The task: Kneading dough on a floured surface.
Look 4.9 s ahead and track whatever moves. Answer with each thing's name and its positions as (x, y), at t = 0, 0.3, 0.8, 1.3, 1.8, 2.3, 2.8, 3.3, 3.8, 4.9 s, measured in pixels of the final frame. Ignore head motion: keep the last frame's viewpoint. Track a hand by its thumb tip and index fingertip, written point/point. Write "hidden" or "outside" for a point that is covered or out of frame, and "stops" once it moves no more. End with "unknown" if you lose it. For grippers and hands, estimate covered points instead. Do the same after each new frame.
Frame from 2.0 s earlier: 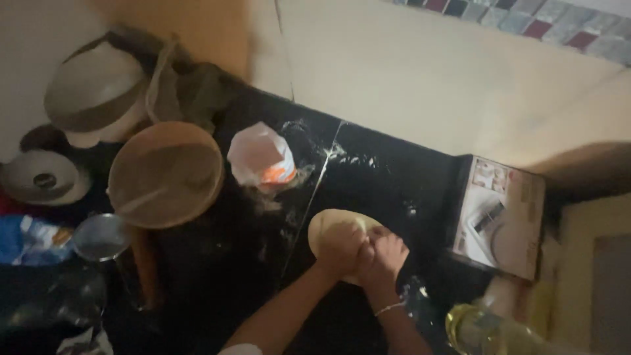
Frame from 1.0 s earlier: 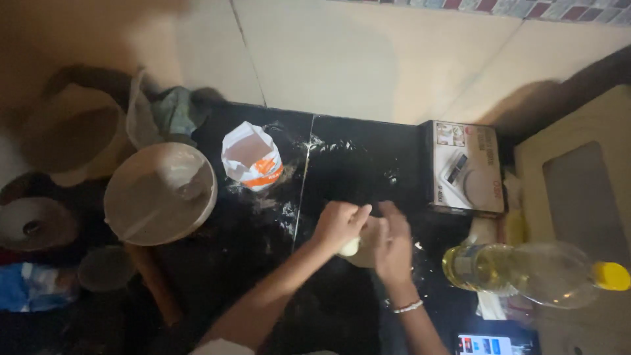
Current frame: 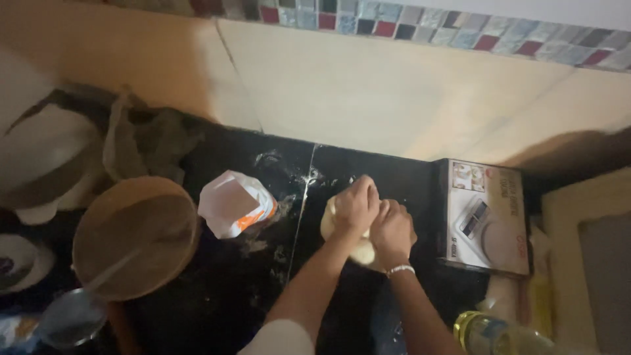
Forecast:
pale lump of dough: (355, 233) (354, 252) outside outside (353, 269) (344, 290) (349, 352) (359, 314) (339, 263) (337, 335)
left hand: (374, 188)/(372, 188) (354, 173)/(359, 172) (350, 353)/(352, 341) outside/(341, 339) (381, 216)/(373, 200) (369, 251)/(356, 252) (346, 337)/(337, 324) (367, 297)/(356, 271) (368, 204)/(366, 209) (337, 317)/(332, 297)
right hand: (382, 203)/(383, 206) (376, 246)/(377, 264) outside/(354, 344) outside/(378, 331) (387, 252)/(390, 239) (368, 309)/(372, 307) outside/(341, 354) (370, 295)/(377, 275) (367, 259)/(370, 265) (341, 326)/(349, 305)

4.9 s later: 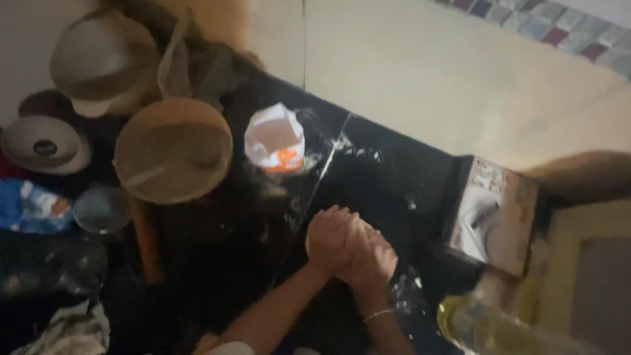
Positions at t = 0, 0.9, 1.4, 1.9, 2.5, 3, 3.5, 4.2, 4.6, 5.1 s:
pale lump of dough: (351, 245) (327, 268) (316, 296) (356, 218) (326, 245) (342, 252) (339, 265) (328, 242) (327, 215) (320, 233)
left hand: (355, 228)/(355, 211) (357, 238)/(344, 241) (317, 300)/(324, 272) (362, 195)/(365, 179) (328, 219)/(331, 209) (349, 238)/(320, 202) (329, 292)/(316, 277) (321, 298)/(324, 269) (309, 299)/(320, 251) (308, 288)/(319, 271)
right hand: (354, 240)/(365, 225) (358, 274)/(363, 276) (313, 300)/(322, 279) (383, 197)/(393, 181) (346, 261)/(348, 252) (334, 281)/(368, 275) (345, 266)/(371, 249) (317, 244)/(324, 253) (327, 167)/(342, 158) (313, 231)/(324, 240)

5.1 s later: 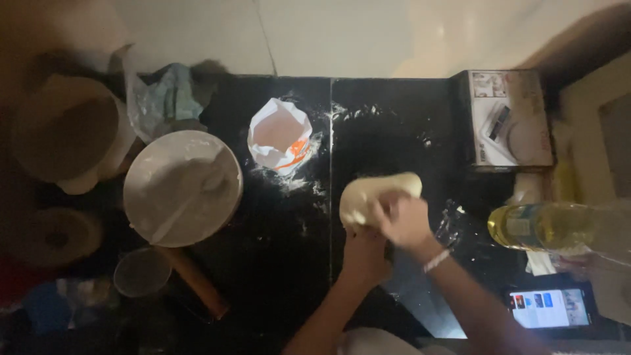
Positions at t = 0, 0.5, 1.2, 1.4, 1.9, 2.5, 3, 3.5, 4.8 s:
pale lump of dough: (375, 199) (372, 184) (391, 226) (385, 216) (371, 185) (386, 217) (388, 197) (444, 244) (374, 194)
left hand: (384, 254)/(387, 234) (385, 263)/(389, 216) (387, 271)/(375, 228) (389, 265)/(384, 236) (378, 264)/(381, 217) (311, 272)/(312, 260) (335, 283)/(333, 268) (476, 215)/(435, 199) (367, 176)/(346, 155)
right hand: (372, 200)/(382, 204) (361, 154)/(367, 166) (365, 249)/(383, 253) (351, 224)/(367, 234) (335, 140)/(350, 141) (346, 249)/(354, 241) (336, 214)/(341, 214) (474, 273)/(467, 270) (376, 182)/(388, 153)

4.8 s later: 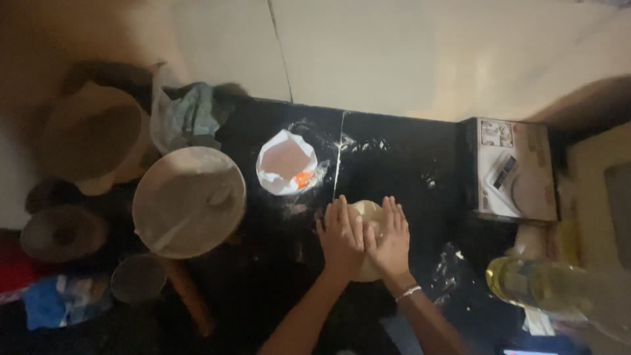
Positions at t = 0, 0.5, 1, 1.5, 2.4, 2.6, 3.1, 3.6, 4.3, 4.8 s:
pale lump of dough: (365, 240) (373, 217) (378, 302) (402, 302) (389, 216) (385, 242) (398, 290) (409, 249) (388, 249) (386, 293)
left hand: (360, 220)/(343, 197) (371, 174)/(360, 186) (341, 275)/(348, 268) (406, 306)/(392, 280) (417, 180)/(398, 182) (428, 254)/(405, 222) (404, 274)/(397, 250) (416, 239)/(408, 207) (433, 236)/(403, 215) (391, 291)/(373, 254)
right hand: (368, 227)/(384, 201) (381, 172)/(384, 186) (394, 320)/(397, 315) (408, 311)/(409, 287) (436, 224)/(425, 216) (446, 240)/(442, 225) (401, 299)/(402, 263) (404, 269)/(443, 228) (423, 274)/(440, 249) (391, 300)/(389, 266)

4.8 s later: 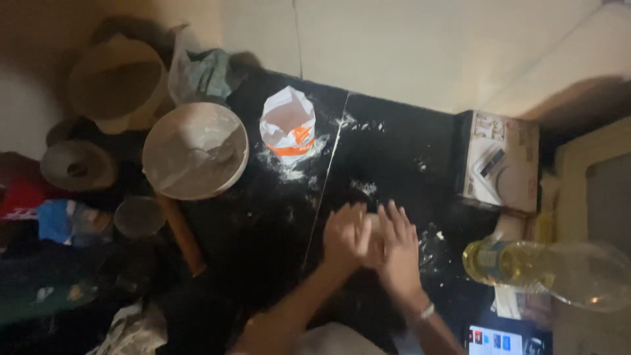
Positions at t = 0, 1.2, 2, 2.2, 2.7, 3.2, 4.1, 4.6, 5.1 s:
pale lump of dough: (369, 237) (363, 195) (369, 221) (371, 190) (365, 178) (371, 213) (377, 166) (364, 212) (373, 241)
left hand: (374, 236)/(362, 203) (387, 152)/(375, 161) (375, 225)/(366, 200) (383, 179)/(376, 155) (392, 127)/(395, 140) (386, 177)/(378, 159) (401, 143)/(396, 121) (405, 157)/(395, 164) (383, 228)/(378, 204)
right hand: (373, 243)/(375, 211) (383, 201)/(395, 198) (377, 248)/(374, 242) (386, 192)/(384, 178) (383, 196)/(388, 176) (400, 198)/(400, 187) (407, 148)/(407, 148) (382, 232)/(381, 234) (373, 248)/(379, 220)

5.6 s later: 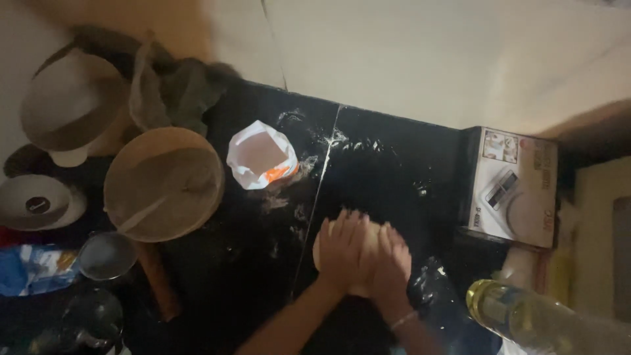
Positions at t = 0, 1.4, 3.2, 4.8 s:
pale lump of dough: (362, 254) (342, 285) (363, 254) (362, 253)
left hand: (373, 247)/(365, 218) (353, 310)/(348, 279) (375, 248)/(368, 218) (375, 248)/(369, 221)
right hand: (369, 252)/(382, 230) (354, 312)/(354, 296) (364, 255)/(377, 230) (367, 252)/(380, 229)

